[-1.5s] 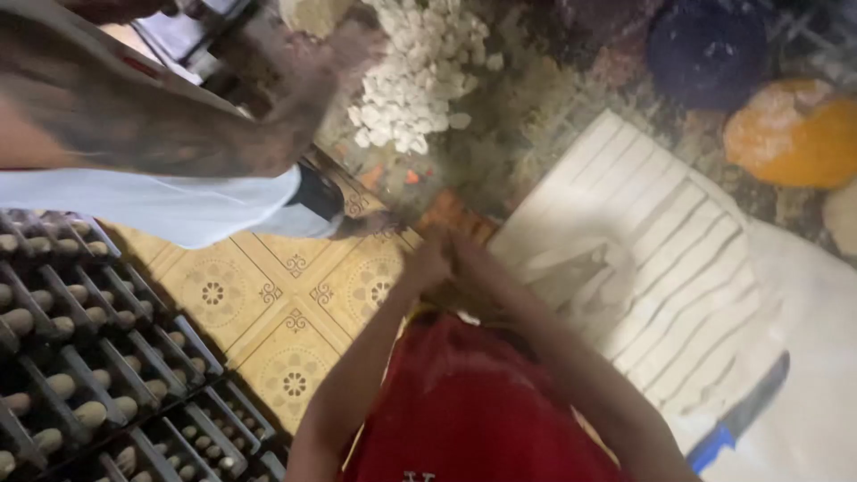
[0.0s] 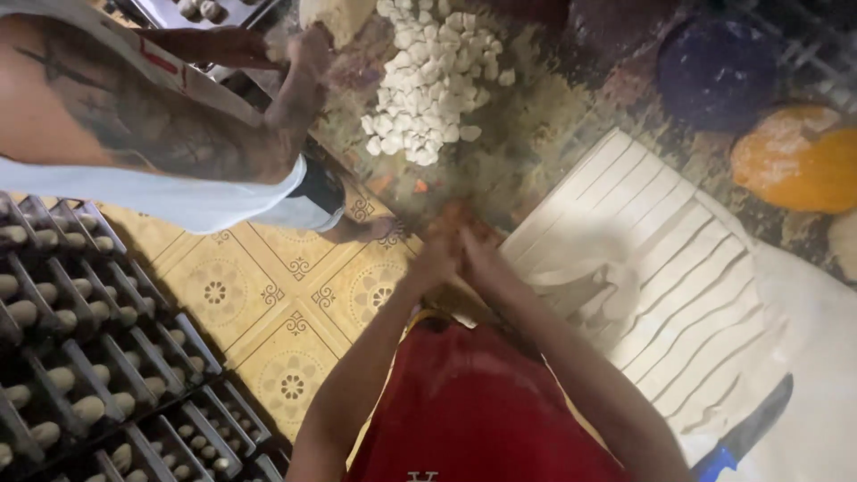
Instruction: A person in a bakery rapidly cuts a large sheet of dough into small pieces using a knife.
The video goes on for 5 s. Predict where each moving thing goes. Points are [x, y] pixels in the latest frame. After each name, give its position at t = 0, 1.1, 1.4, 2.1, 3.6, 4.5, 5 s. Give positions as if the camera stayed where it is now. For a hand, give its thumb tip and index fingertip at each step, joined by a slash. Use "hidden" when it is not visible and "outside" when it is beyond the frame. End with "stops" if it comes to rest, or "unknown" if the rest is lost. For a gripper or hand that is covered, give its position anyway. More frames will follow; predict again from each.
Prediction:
left hand: [453, 244]/[441, 219] [458, 237]/[451, 257] [461, 224]/[440, 196] [457, 231]/[443, 180] [494, 260]/[480, 243] [482, 243]/[472, 262] [490, 262]/[474, 215]
right hand: [453, 254]/[452, 236] [449, 285]/[464, 277] [467, 248]/[470, 221] [472, 237]/[479, 228] [473, 268]/[471, 252] [470, 252]/[470, 263] [464, 267]/[469, 224]

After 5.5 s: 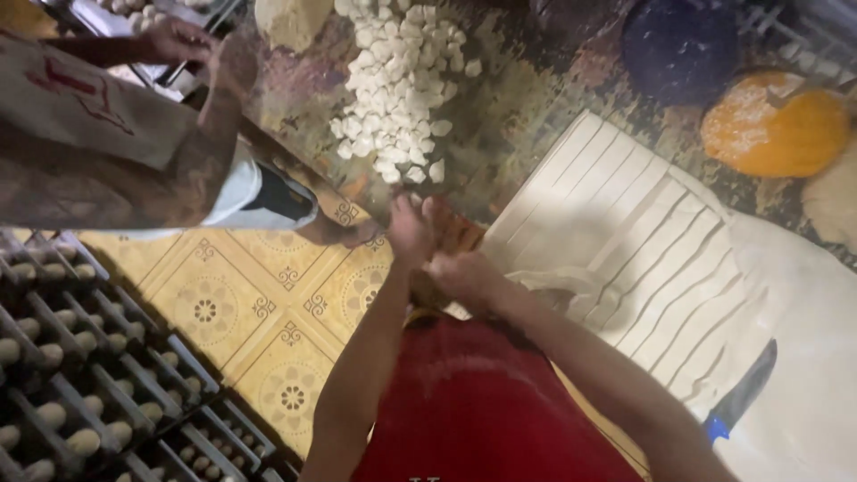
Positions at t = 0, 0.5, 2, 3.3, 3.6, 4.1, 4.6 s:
long white dough strip: [542, 281] [537, 283] [531, 278] [533, 279] [492, 258] [469, 253] [478, 262]
left hand: [433, 201]/[413, 201] [453, 236]/[440, 258] [457, 213]/[445, 213] [473, 231]/[461, 249] [458, 192]/[451, 198] [445, 177]/[430, 179] [459, 231]/[451, 252]
right hand: [444, 278]/[438, 273] [454, 273]/[463, 267] [442, 266]/[461, 288] [470, 268]/[468, 260] [468, 229]/[476, 246] [451, 248]/[456, 249] [462, 268]/[463, 247]

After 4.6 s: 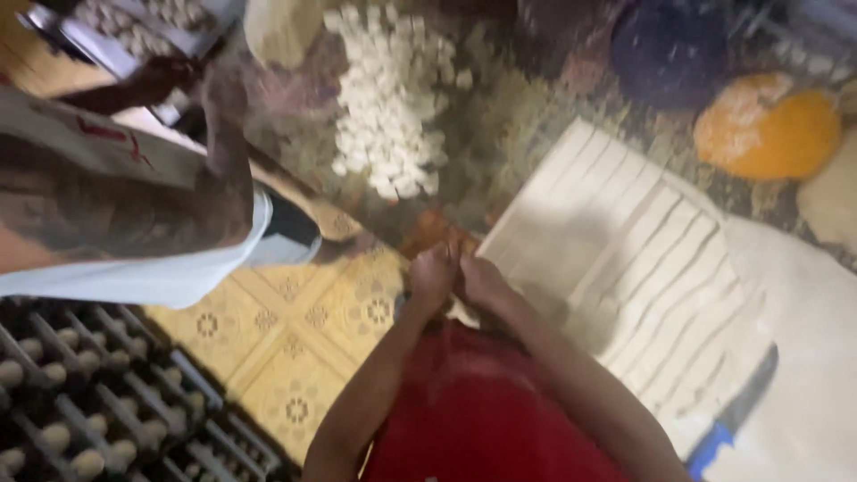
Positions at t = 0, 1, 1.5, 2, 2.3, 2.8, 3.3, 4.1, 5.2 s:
long white dough strip: [475, 274] [472, 278] [494, 258] [472, 274] [432, 288] [475, 274] [479, 252] [469, 272] [465, 272]
left hand: [455, 244]/[448, 265] [458, 243]/[457, 237] [450, 213]/[417, 176] [463, 243]/[453, 256] [441, 206]/[432, 208] [474, 248]/[465, 268] [457, 209]/[452, 218] [464, 263]/[457, 266] [460, 244]/[453, 258]
right hand: [460, 281]/[460, 260] [442, 299]/[457, 251] [476, 236]/[480, 227] [450, 286]/[465, 282] [438, 304]/[437, 298] [475, 283]/[473, 266] [471, 246]/[476, 242] [477, 284]/[469, 254] [454, 282]/[462, 276]

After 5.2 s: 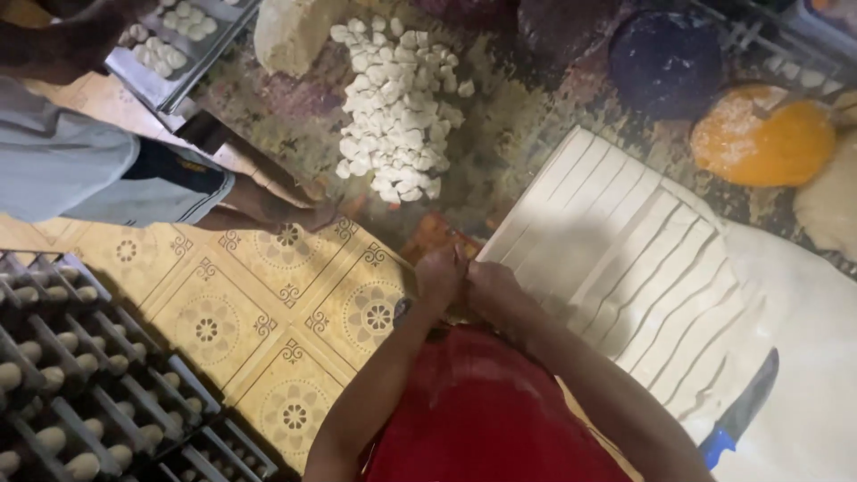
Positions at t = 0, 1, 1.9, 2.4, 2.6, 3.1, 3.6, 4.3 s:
long white dough strip: [632, 265] [632, 265] [632, 265] [632, 265] [632, 265] [666, 254] [499, 275] [522, 282]
left hand: [462, 247]/[455, 261] [454, 257]/[444, 275] [452, 266]/[441, 288] [449, 268]/[443, 259] [532, 278]/[532, 267] [677, 213]/[681, 201] [412, 225]/[410, 198] [421, 264]/[423, 243]
right hand: [456, 284]/[464, 278] [463, 301]/[471, 302] [462, 312]/[461, 306] [488, 300]/[480, 312] [539, 340]/[548, 335] [629, 345]/[618, 339] [558, 319]/[597, 308] [582, 340]/[579, 308]

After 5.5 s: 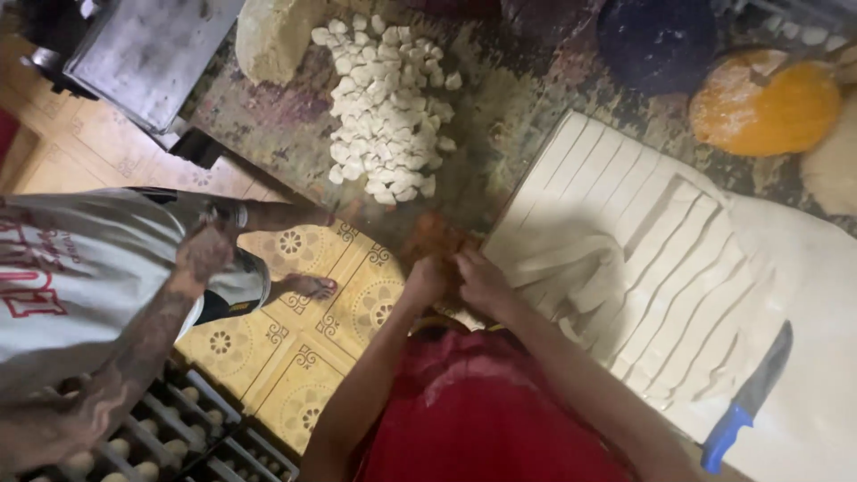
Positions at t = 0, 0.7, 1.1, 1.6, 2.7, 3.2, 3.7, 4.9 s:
long white dough strip: [556, 261] [561, 259] [569, 256] [580, 259] [593, 278] [580, 274] [548, 262] [540, 256]
left hand: [444, 276]/[447, 275] [461, 267]/[458, 243] [452, 214]/[446, 236] [467, 243]/[456, 259] [566, 249]/[547, 253] unknown
right hand: [459, 286]/[454, 257] [442, 279]/[444, 245] [473, 308]/[458, 293] [473, 269]/[470, 265] [474, 248]/[477, 221] [487, 293]/[488, 284] [475, 282]/[482, 261] [475, 243]/[471, 268]

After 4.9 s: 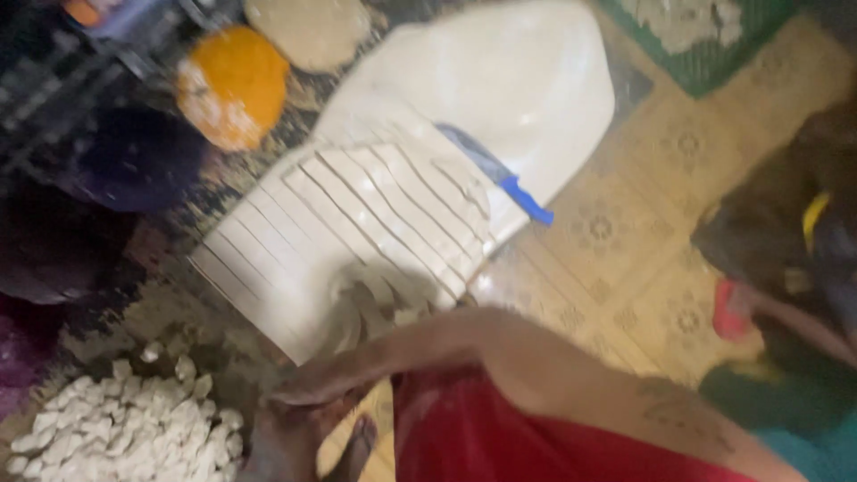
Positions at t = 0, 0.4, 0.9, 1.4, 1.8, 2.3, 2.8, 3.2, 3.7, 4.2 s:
long white dough strip: [348, 297] [313, 362] [377, 297] [353, 317] [373, 308] [375, 310] [358, 327] [381, 318] [362, 315] [341, 351]
left hand: [334, 443]/[335, 420] outside [332, 368]/[327, 366] [280, 373]/[241, 378] [308, 367]/[307, 374] [346, 365]/[327, 363] [275, 373]/[241, 380] [307, 373]/[315, 387] [326, 360]/[322, 363] [294, 363]/[238, 386]
right hand: [276, 397]/[301, 407] outside [350, 372]/[323, 364] [268, 390]/[301, 380] [319, 387]/[332, 384] [329, 370]/[292, 379] [277, 366]/[283, 373] [324, 391]/[335, 381] [318, 375]/[285, 371] [350, 365]/[325, 361]

